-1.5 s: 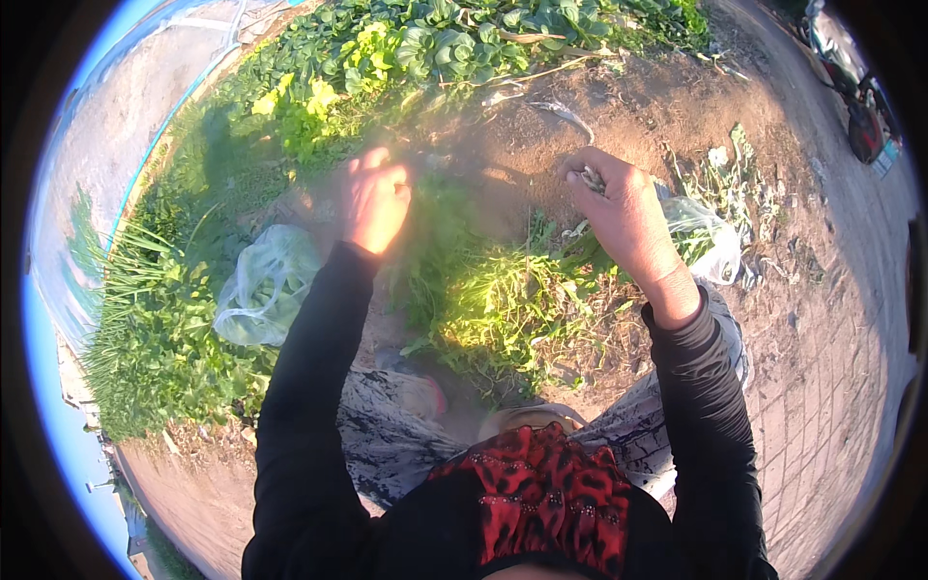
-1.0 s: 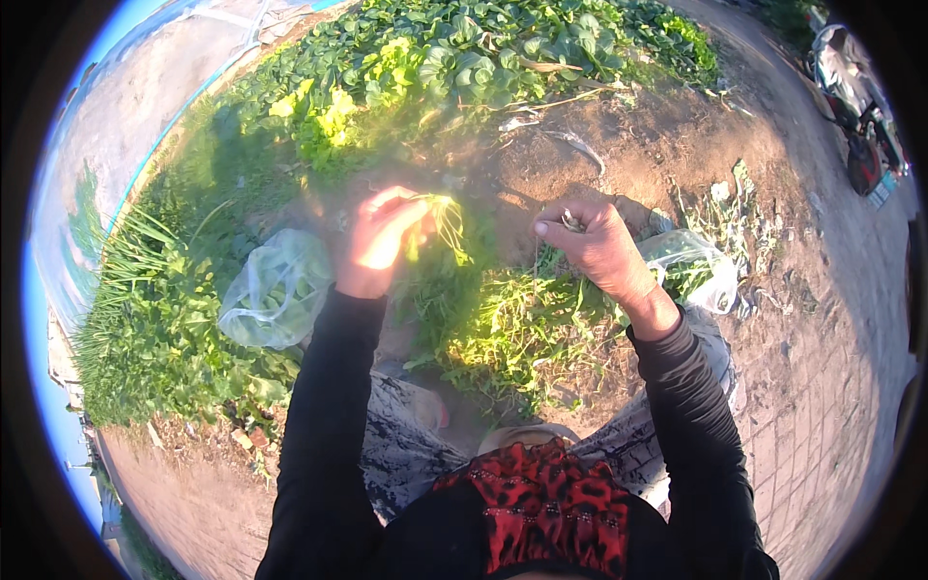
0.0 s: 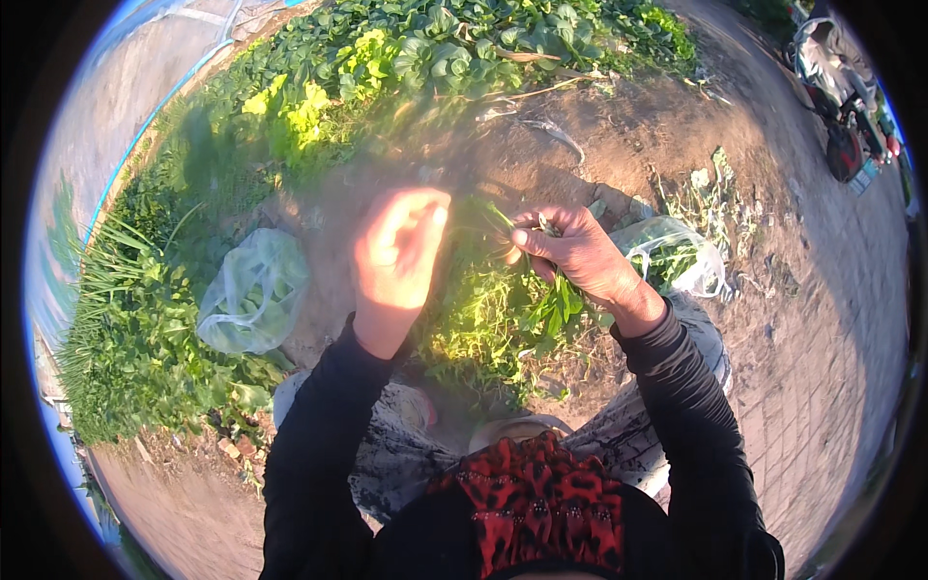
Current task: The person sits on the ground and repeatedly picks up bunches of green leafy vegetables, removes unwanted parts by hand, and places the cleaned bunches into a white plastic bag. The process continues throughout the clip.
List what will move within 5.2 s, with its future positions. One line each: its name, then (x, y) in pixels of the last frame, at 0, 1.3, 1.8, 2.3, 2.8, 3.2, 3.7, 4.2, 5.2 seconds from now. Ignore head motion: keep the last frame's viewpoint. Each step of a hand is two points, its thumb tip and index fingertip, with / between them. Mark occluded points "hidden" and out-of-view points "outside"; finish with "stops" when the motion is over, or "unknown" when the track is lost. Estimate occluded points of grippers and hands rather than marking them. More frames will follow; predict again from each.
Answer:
bunch of leafy greens: (551, 290) (543, 307) (542, 305) (545, 318) (537, 318) (538, 318) (546, 321) (548, 325) (539, 331)
left hand: (441, 211)/(444, 201) (489, 267)/(489, 265) (465, 234)/(465, 235) (464, 254)/(464, 235) (494, 270)/(487, 267) (491, 265)/(485, 260) (398, 214)/(392, 208) (432, 257)/(435, 247) (493, 259)/(486, 250)
right hand: (515, 236)/(503, 239) (504, 261)/(483, 226) (507, 260)/(502, 257) (516, 259)/(507, 261) (506, 262)/(500, 260) (507, 258)/(501, 261) (514, 265)/(504, 267) (517, 280)/(503, 282) (498, 288)/(486, 284)

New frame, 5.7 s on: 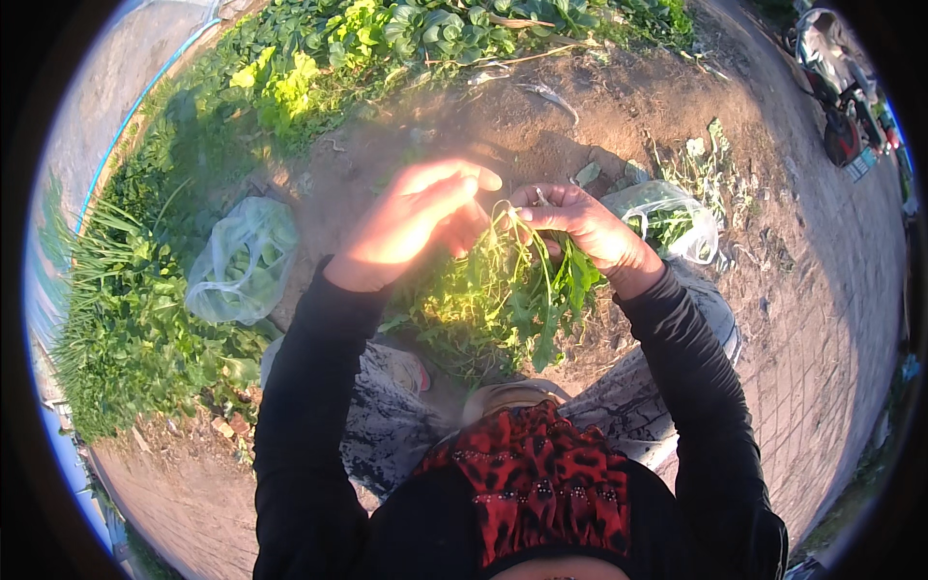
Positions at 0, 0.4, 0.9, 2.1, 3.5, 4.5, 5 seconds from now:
white plastic bag: (664, 222) (664, 222) (664, 222) (664, 222) (672, 202) (642, 224) (677, 220)
bunch of leafy greens: (548, 275) (544, 266) (550, 264) (701, 233) hidden hidden hidden
left hand: (472, 188)/(496, 188) (492, 210)/(491, 219) (433, 223)/(429, 224) (598, 290)/(594, 276) (638, 234)/(650, 240) (444, 195)/(442, 189) (442, 145)/(445, 146)
right hand: (517, 213)/(506, 214) (510, 218)/(502, 218) (518, 208)/(510, 213) (693, 161)/(695, 173) (632, 256)/(636, 256) (665, 230)/(658, 211) (567, 226)/(558, 209)

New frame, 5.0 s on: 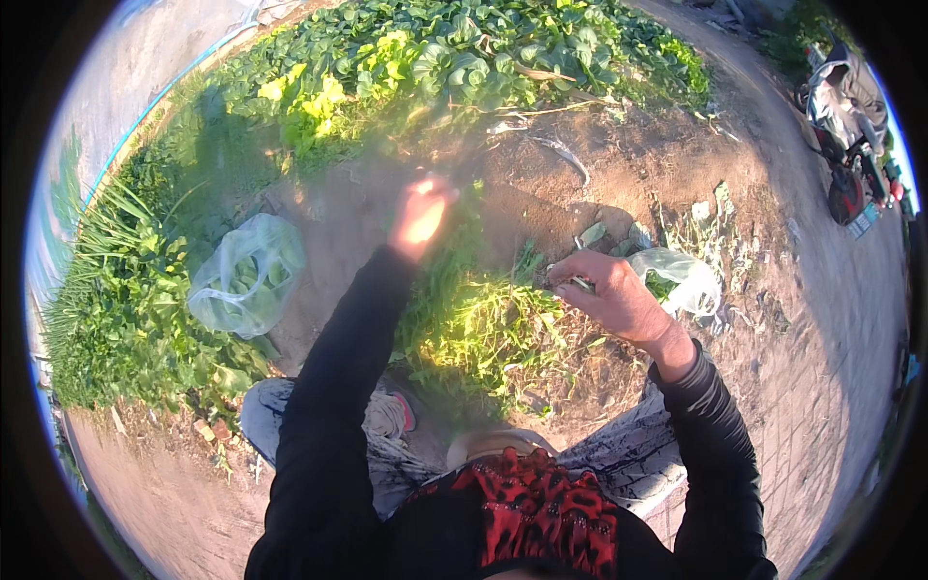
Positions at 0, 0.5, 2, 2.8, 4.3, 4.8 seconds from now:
leafy green sprig: (450, 217) (485, 281) (516, 295) (523, 302) (512, 297) (519, 294)
left hand: (456, 197)/(459, 197) (469, 248)/(484, 233) (521, 281)/(504, 286) (518, 278)/(516, 293) (499, 284)/(496, 293) (505, 285)/(505, 295)
right hand: (566, 290)/(559, 273) (555, 224)/(538, 224) (531, 275)/(536, 269) (552, 308)/(544, 284) (546, 280)/(537, 260) (537, 255)/(539, 256)

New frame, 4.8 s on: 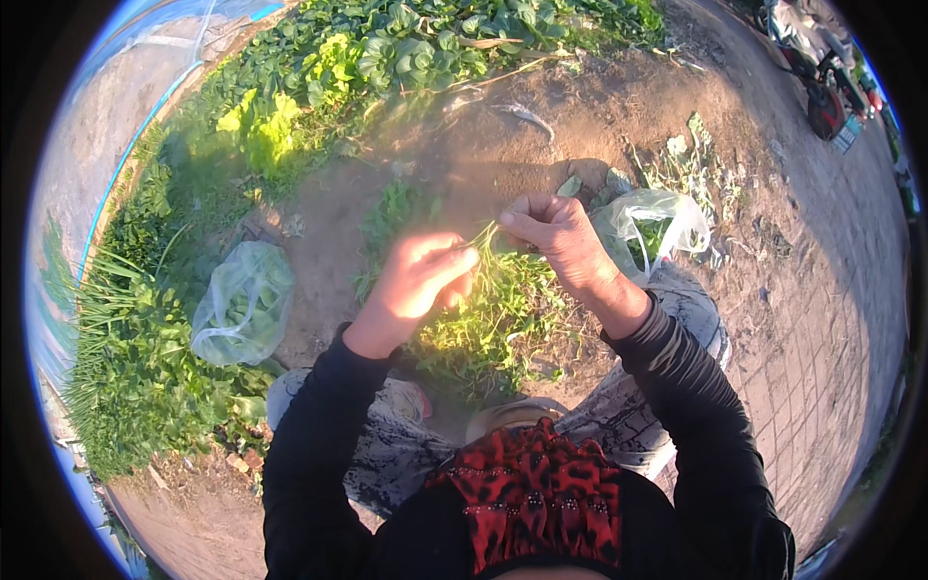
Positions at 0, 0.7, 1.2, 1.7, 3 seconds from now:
leafy green sprig: (489, 264) (476, 262) (477, 284) (582, 234) (525, 212)
left hand: (471, 258)/(474, 268) (454, 236)/(479, 252) (448, 253)/(447, 249) (365, 245)/(362, 246) (393, 183)/(394, 177)
right hand: (499, 221)/(502, 221) (503, 218)/(480, 225) (488, 256)/(482, 256) (561, 166)/(575, 190) (496, 208)/(490, 203)

